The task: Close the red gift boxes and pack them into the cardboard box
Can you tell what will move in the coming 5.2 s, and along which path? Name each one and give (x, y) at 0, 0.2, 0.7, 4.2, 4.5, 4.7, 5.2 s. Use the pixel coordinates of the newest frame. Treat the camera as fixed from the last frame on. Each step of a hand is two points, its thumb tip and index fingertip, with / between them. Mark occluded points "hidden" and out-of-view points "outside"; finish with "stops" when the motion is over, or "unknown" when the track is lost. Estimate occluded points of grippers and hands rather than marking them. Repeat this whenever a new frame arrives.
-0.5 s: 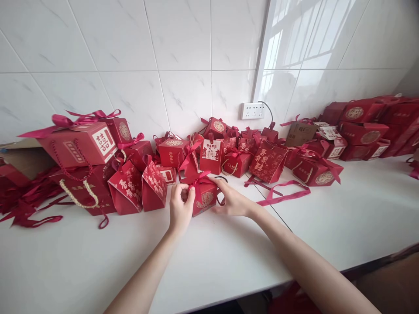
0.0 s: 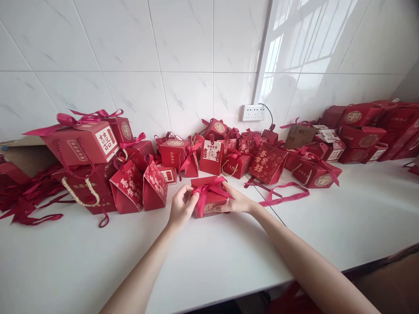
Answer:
red gift box with gold rope handle: (316, 174) (316, 174) (316, 174) (316, 174) (311, 172) (320, 155) (266, 216)
left hand: (197, 192)/(194, 197) (190, 186)/(188, 189) (215, 209)/(218, 211) (225, 204)/(223, 208) (222, 204)/(222, 209) (225, 203)/(225, 208) (247, 213)/(248, 206)
right hand: (214, 209)/(211, 180) (212, 212)/(213, 175) (210, 202)/(224, 170) (351, 176)/(355, 170) (306, 169)/(323, 158) (315, 162)/(338, 145) (266, 238)/(267, 201)

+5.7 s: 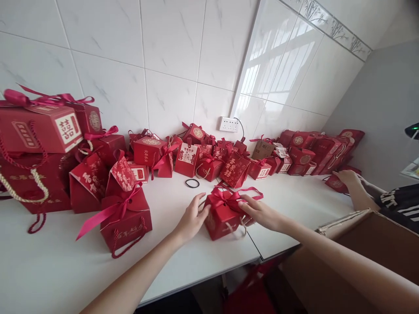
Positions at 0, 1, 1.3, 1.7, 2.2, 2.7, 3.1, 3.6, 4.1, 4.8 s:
red gift box with gold rope handle: (224, 215) (220, 227) (221, 227) (220, 224) (218, 223) (221, 222) (221, 223) (223, 220) (225, 224) (224, 226)
left hand: (210, 204)/(207, 194) (213, 210)/(209, 208) (211, 209)/(200, 219) (224, 234)/(218, 240) (220, 194)/(212, 194) (210, 203)/(197, 214) (207, 204)/(195, 214) (214, 210)/(201, 222) (212, 206)/(202, 221) (211, 206)/(201, 218)
right hand: (237, 200)/(233, 201) (234, 213)/(242, 224) (232, 211)/(236, 223) (235, 206)/(235, 220) (233, 210)/(230, 217) (234, 210)/(235, 223) (236, 214)/(244, 223) (232, 251)/(212, 239) (244, 205)/(248, 215) (241, 215)/(245, 222)

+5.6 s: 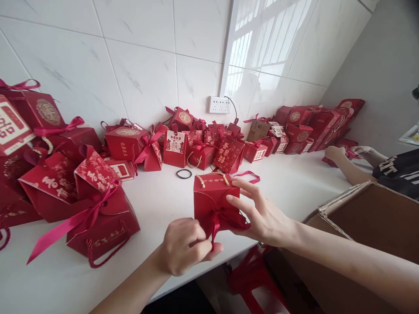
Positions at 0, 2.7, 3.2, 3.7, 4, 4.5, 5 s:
small red gift box with white label: (255, 151) (255, 151) (255, 151) (265, 148) (271, 145) (244, 217) (253, 217)
left hand: (215, 242)/(208, 251) (255, 253)/(270, 240) (228, 208)/(236, 210) (231, 211)/(237, 210) (224, 197)/(230, 197) (225, 191)/(228, 194) (243, 199)/(234, 206)

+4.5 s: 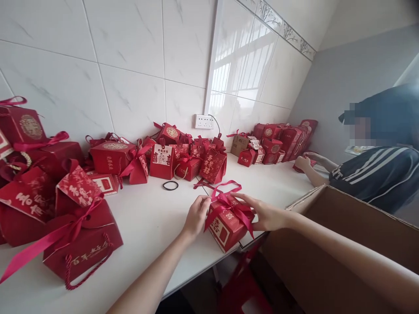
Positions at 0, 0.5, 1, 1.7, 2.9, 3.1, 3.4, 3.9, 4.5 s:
small red gift box with white label: (227, 223) (235, 222) (231, 217) (226, 207) stops
left hand: (209, 199)/(212, 202) (224, 205)/(217, 212) (231, 220)/(222, 195) (230, 221)/(222, 193) (230, 223)/(225, 194) (232, 224)/(225, 193) (232, 222)/(223, 192) (225, 208)/(216, 206) (223, 204)/(218, 209)
right hand: (248, 225)/(229, 197) (245, 193)/(245, 200) (241, 203)/(248, 207) (244, 214)/(247, 210) (243, 202)/(250, 208) (243, 201)/(250, 207) (244, 201)/(251, 203) (242, 206)/(249, 208) (243, 207)/(250, 209)

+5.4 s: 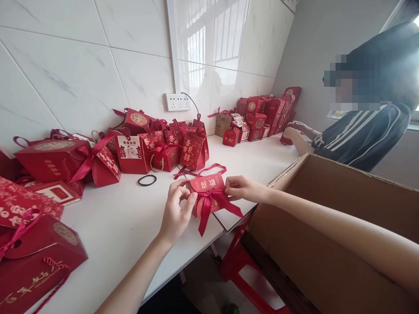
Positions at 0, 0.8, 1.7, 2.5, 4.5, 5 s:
small red gift box with white label: (209, 195) (211, 195) (211, 191) (269, 150) hidden hidden
left hand: (194, 192)/(191, 200) (194, 192)/(193, 199) (193, 199)/(194, 201) (195, 199)/(194, 207) (208, 215)/(209, 219) unknown
right hand: (221, 194)/(231, 192) (222, 216)/(214, 172) (222, 210)/(213, 173) (286, 161)/(281, 142) unknown

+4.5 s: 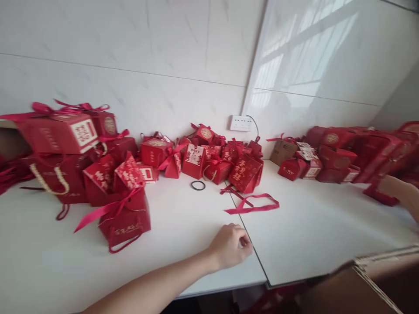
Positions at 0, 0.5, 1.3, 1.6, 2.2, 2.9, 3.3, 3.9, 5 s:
red gift box with red rope handle: (124, 220) (124, 220) (256, 220) (253, 231) (255, 236) (251, 228) (252, 226) (249, 223) (247, 220)

